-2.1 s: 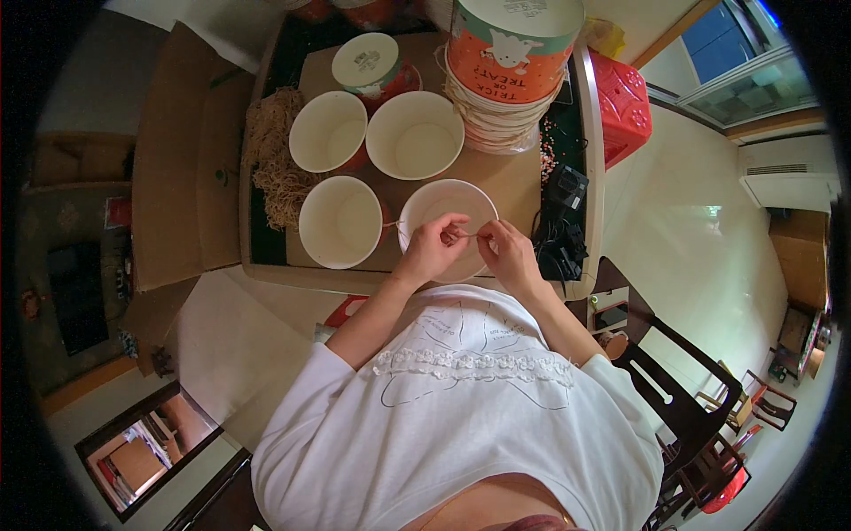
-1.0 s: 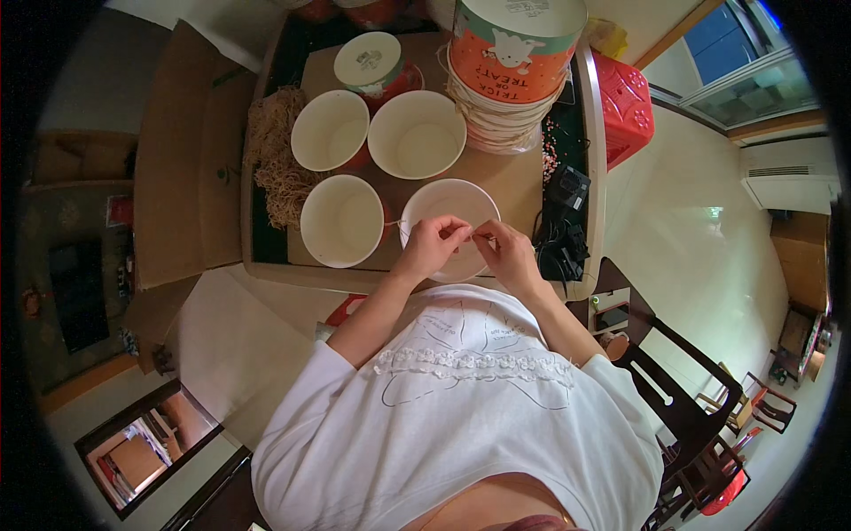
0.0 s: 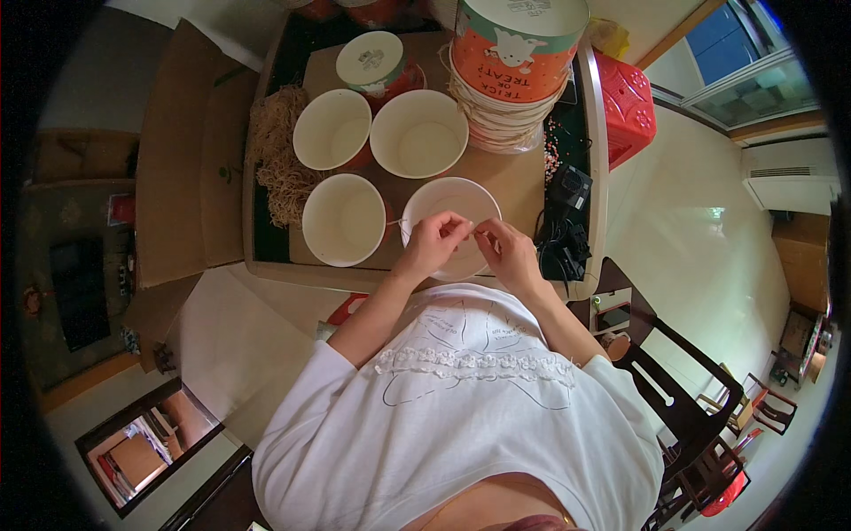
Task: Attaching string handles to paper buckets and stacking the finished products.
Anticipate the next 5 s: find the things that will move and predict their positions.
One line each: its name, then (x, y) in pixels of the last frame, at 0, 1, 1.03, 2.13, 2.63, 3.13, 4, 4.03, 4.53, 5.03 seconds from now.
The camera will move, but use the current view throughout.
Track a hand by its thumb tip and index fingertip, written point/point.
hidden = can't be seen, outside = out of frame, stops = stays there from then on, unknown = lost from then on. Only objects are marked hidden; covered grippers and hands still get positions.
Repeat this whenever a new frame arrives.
orange Halloween paper bucket: (451, 227) (451, 227) (451, 227) (451, 227) (463, 245) (459, 244) (453, 247) (453, 246) (515, 241) hidden
tan twine string: (473, 231) (471, 229) (471, 229) (473, 234) (493, 228) (479, 245) (488, 271) (490, 270) (589, 229) hidden
left hand: (466, 226)/(465, 230) (462, 226)/(462, 226) (463, 226)/(464, 225) (464, 227)/(466, 236) (442, 206)/(447, 206) (472, 254)/(468, 253) (468, 308)/(461, 306) (471, 308)/(465, 305) (446, 216)/(440, 186) outside
right hand: (482, 240)/(482, 233) (482, 239)/(485, 233) (482, 240)/(485, 232) (484, 240)/(485, 234) (499, 233)/(499, 229) (488, 248)/(487, 243) (507, 241)/(508, 236) (506, 239)/(507, 234) (605, 232)/(605, 230) outside

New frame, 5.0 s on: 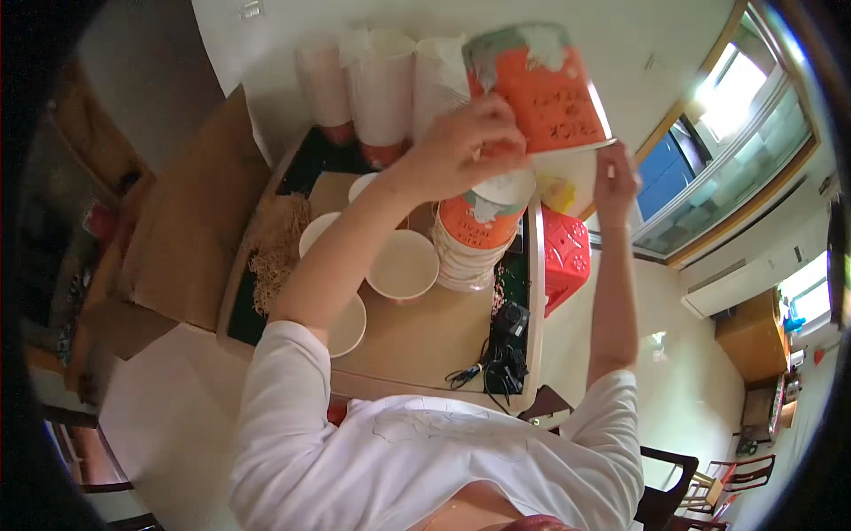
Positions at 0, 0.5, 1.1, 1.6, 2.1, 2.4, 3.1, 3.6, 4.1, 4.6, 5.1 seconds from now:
orange Halloween paper bucket: (537, 96) (502, 131) (517, 170) (497, 181) (488, 189) (493, 189) (485, 193) stops
orange Halloween paper bucket: (402, 265) (402, 265) (402, 265) (402, 265) (402, 265) (402, 265) (412, 289) (409, 308) (443, 317) (435, 317) (435, 317)
left hand: (513, 163)/(506, 151) (469, 166)/(461, 166) (466, 138)/(480, 146) (461, 163)/(472, 168) (448, 174)/(451, 185) (440, 187)/(445, 188) (424, 330)/(424, 329) (312, 332)/(298, 313) (293, 316)/(293, 315) (268, 284)/(271, 283) (185, 191)/(186, 192)
right hand: (598, 154)/(598, 154) (550, 179)/(549, 177) (485, 225)/(480, 211) (499, 200)/(502, 177) (521, 197)/(525, 190) (522, 198)/(524, 192) (482, 187)/(476, 163) (462, 226)/(460, 205) (480, 319)/(481, 298) (498, 304)/(502, 287) (457, 277)/(451, 265)

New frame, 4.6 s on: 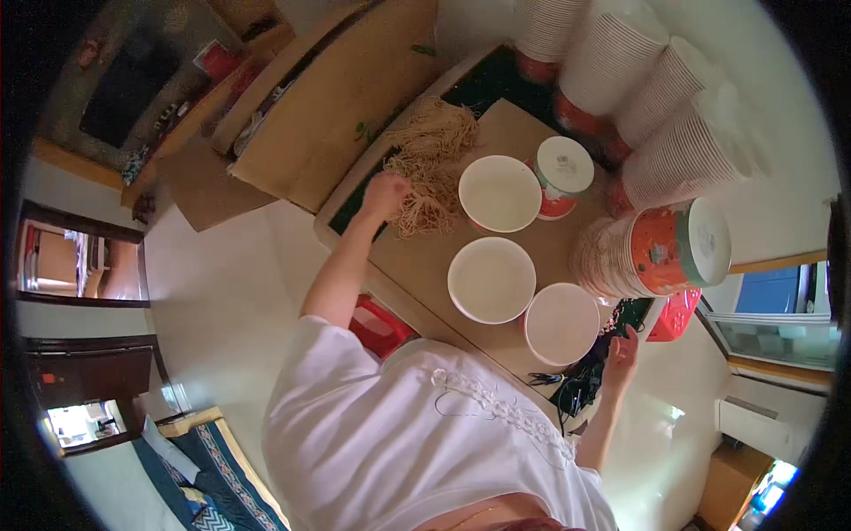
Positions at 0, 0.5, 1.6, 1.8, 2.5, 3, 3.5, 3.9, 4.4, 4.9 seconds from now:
orange Halloween paper bucket: (562, 324) (562, 324) (562, 324) (562, 324) (562, 324) (562, 324) (562, 324) (562, 324) (576, 317) (572, 346)
tan twine string: hidden (385, 139) (553, 379) (573, 375) (564, 366) (551, 367) (550, 368) (548, 372) (548, 362) (575, 350)
left hand: (402, 193)/(405, 194) (363, 69)/(361, 71) (501, 382)/(498, 378) (538, 364)/(539, 359) (568, 365)/(566, 361) (558, 360)/(544, 362) (549, 364)/(541, 365) (544, 372)/(540, 371) (541, 345)/(549, 342) (558, 337)/(565, 329)
right hand: (617, 340)/(629, 326) (616, 314)/(618, 299) (621, 354)/(607, 358) (627, 362)/(610, 344) (587, 359)/(590, 334) (549, 371)/(553, 370) (550, 371)/(551, 370) (546, 377)/(547, 375) (557, 368)/(559, 369) (564, 363)/(568, 362)

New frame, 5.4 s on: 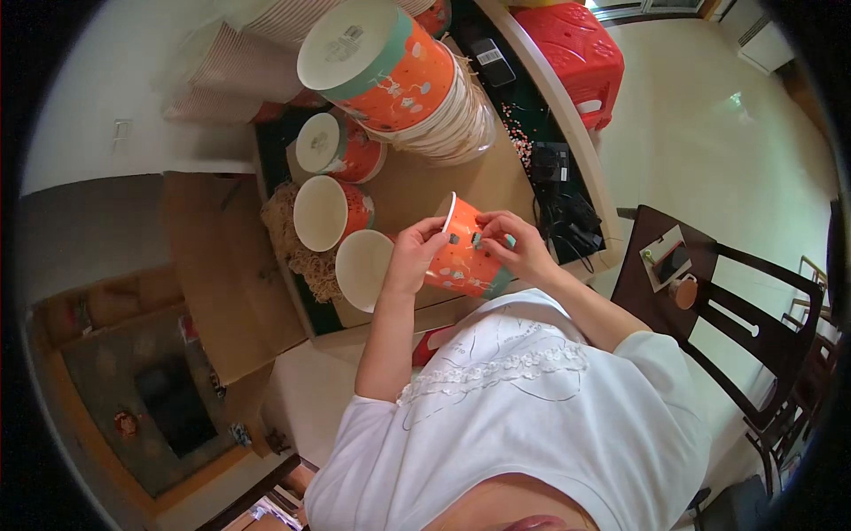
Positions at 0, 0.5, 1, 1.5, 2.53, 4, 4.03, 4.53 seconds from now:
orange Halloween paper bucket: (467, 248) (460, 230) (447, 199) (444, 205) (445, 225) (455, 226) (455, 227) (449, 196)
tan twine string: (477, 232) (479, 215) (502, 262) (501, 259) (497, 251) (486, 217) (486, 218) (476, 233)
left hand: (445, 238)/(451, 217) (458, 235)/(458, 224) (471, 219)/(470, 205) (471, 221)/(473, 205) (479, 226)/(481, 212) (488, 217)/(481, 215) (490, 219)/(478, 215) (484, 249)/(469, 242)
right hand: (487, 244)/(488, 238) (482, 223)/(485, 218) (492, 229)/(490, 222) (493, 218)/(492, 209) (490, 218)/(492, 211) (489, 216)/(492, 212) stops

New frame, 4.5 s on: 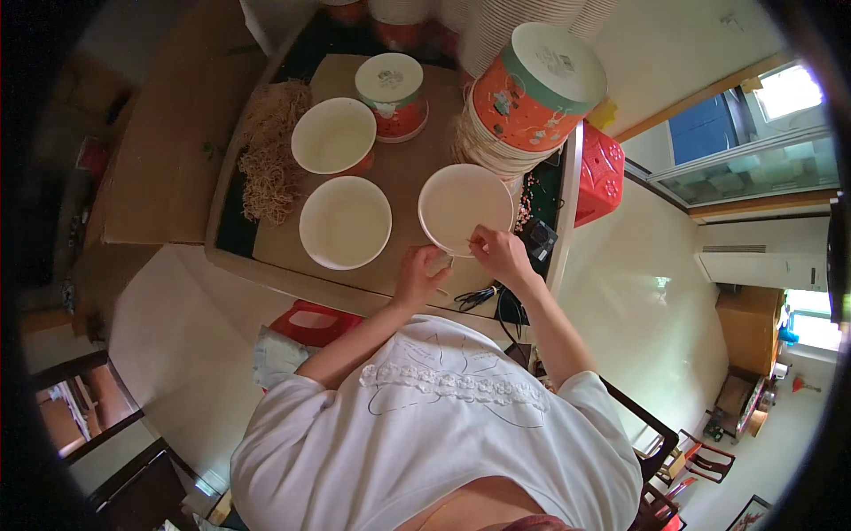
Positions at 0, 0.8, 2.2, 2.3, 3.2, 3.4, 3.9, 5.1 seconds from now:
orange Halloween paper bucket: (465, 211) (468, 214) (468, 227) (469, 226) (465, 227) (467, 230) (465, 235) (464, 239)
tan twine string: (453, 254) (475, 255) (484, 257) (484, 256) (476, 248) (478, 247) (478, 251) (470, 256)
left hand: (448, 270)/(441, 257) (482, 270)/(482, 265) (475, 264)/(471, 262) (474, 261)/(470, 259) (476, 253)/(473, 252) (470, 239)/(472, 244) (470, 249)/(470, 253) (464, 254)/(467, 256)
right hand: (475, 244)/(477, 243) (477, 245)/(480, 241) (490, 248)/(491, 242) (491, 247)/(491, 241) (483, 250)/(484, 247) (484, 252)/(486, 248) (485, 259)/(485, 249) (474, 258)/(477, 253)

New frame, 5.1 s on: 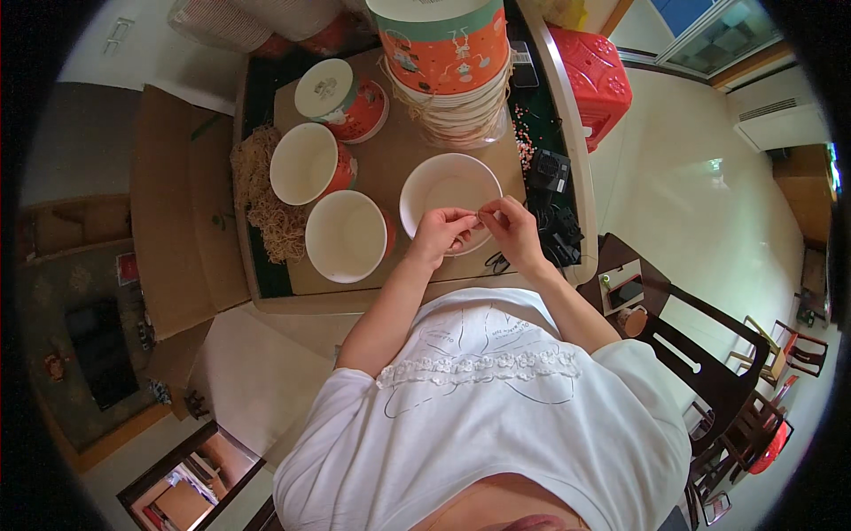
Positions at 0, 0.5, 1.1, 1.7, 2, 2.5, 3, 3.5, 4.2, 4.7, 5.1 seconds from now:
tan twine string: (479, 218) (470, 220) (473, 219) (474, 225) (472, 219) (469, 217) (469, 219) (465, 219) (473, 225) (475, 235) (479, 242)
left hand: (472, 219)/(477, 219) (462, 218)/(462, 217) (469, 221)/(473, 218) (460, 223)/(459, 222) (465, 221)/(469, 215) (461, 225)/(460, 210) (461, 222)/(461, 222) (459, 222)/(460, 225) (460, 228)/(458, 224) (466, 238)/(464, 235) (469, 245)/(464, 243)
right hand: (483, 219)/(484, 213) (481, 225)/(482, 220) (481, 226)/(480, 222) (483, 226)/(484, 222) (478, 225)/(479, 221) (482, 224)/(481, 218) (481, 224)/(481, 218) (478, 227)/(478, 222) (482, 228)/(483, 223) (485, 240)/(484, 234) (492, 247)/(491, 241)

